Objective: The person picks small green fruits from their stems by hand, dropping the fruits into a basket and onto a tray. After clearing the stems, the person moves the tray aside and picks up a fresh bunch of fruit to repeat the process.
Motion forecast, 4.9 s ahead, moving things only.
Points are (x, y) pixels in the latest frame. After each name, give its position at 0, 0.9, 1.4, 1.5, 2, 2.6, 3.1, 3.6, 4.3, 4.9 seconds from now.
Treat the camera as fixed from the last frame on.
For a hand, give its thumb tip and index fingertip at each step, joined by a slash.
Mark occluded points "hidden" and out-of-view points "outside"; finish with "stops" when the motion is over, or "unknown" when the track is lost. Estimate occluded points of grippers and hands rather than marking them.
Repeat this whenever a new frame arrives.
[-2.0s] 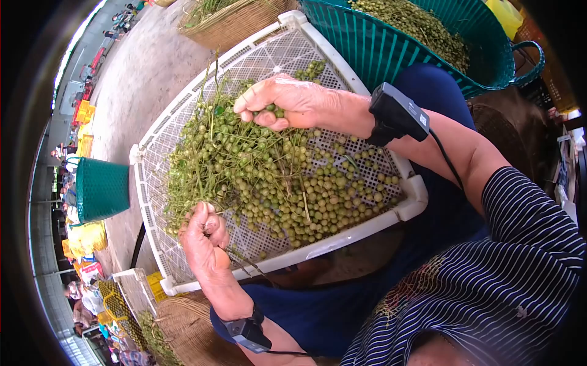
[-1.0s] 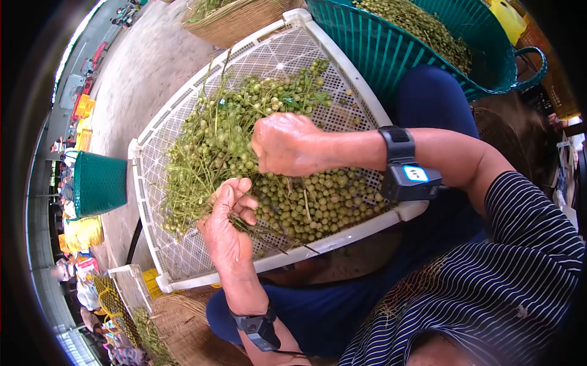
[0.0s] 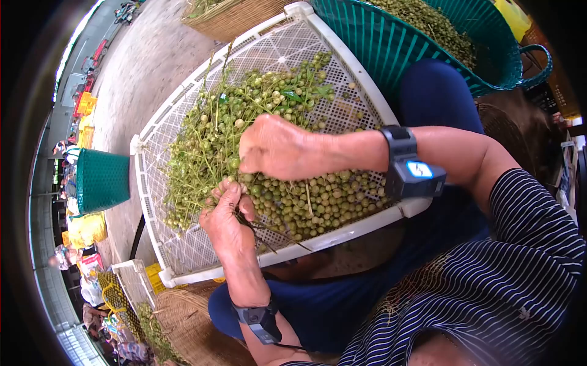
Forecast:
bunch of green fruit stems: (207, 178) (199, 182) (196, 185) (196, 186) (196, 186) (203, 182) (201, 185) (202, 180) (201, 182) (202, 176)
handful of small green fruits: hidden (281, 142) (268, 162) (266, 155) (266, 166) (266, 179) (277, 188) (272, 168) hidden hidden
left hand: (236, 184)/(231, 183) (218, 191)/(213, 192) (217, 189)/(211, 190) (218, 189)/(212, 192) (218, 192)/(210, 196) (228, 185)/(222, 184) (226, 188)/(219, 188) (225, 190)/(220, 187) (226, 191)/(220, 194) (226, 189)/(221, 184)
right hand: (250, 161)/(267, 158) (262, 162)/(256, 158) (242, 163)/(255, 175) (242, 155)/(253, 165) (255, 150)/(258, 154) (245, 185)/(254, 187) (250, 193)/(256, 198) (242, 168)/(247, 178) (255, 178)/(267, 173) (265, 134)/(277, 127)

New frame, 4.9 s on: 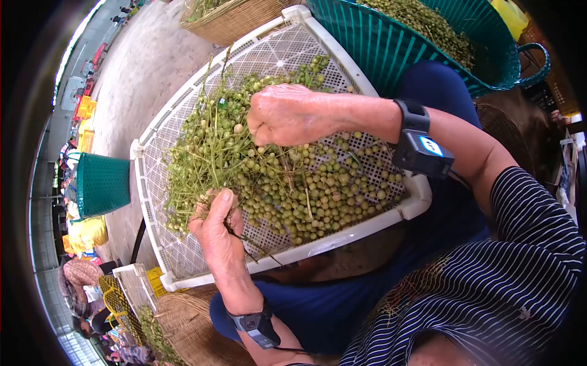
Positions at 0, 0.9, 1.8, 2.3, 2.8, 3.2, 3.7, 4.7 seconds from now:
left hand: (225, 194)/(221, 189) (219, 190)/(228, 197) (213, 192)/(223, 202) (201, 194)/(213, 201) (195, 197)/(208, 203) (206, 192)/(217, 200) (207, 192)/(218, 199) (231, 190)/(231, 188)
right hand: (264, 139)/(276, 132) (250, 140)/(259, 140) (252, 170)/(257, 163) (257, 190)/(241, 181) (261, 167)/(253, 162) (243, 163)/(248, 162) (254, 177)/(261, 173) (246, 165)/(246, 158)

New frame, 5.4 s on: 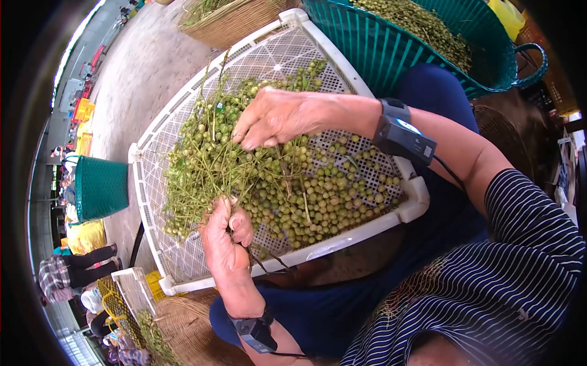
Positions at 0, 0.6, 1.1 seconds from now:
left hand: (220, 197)/(230, 201) (200, 200)/(214, 203) (230, 190)/(241, 207)
right hand: (256, 150)/(241, 141) (267, 131)/(260, 133) (443, 40)/(457, 56)

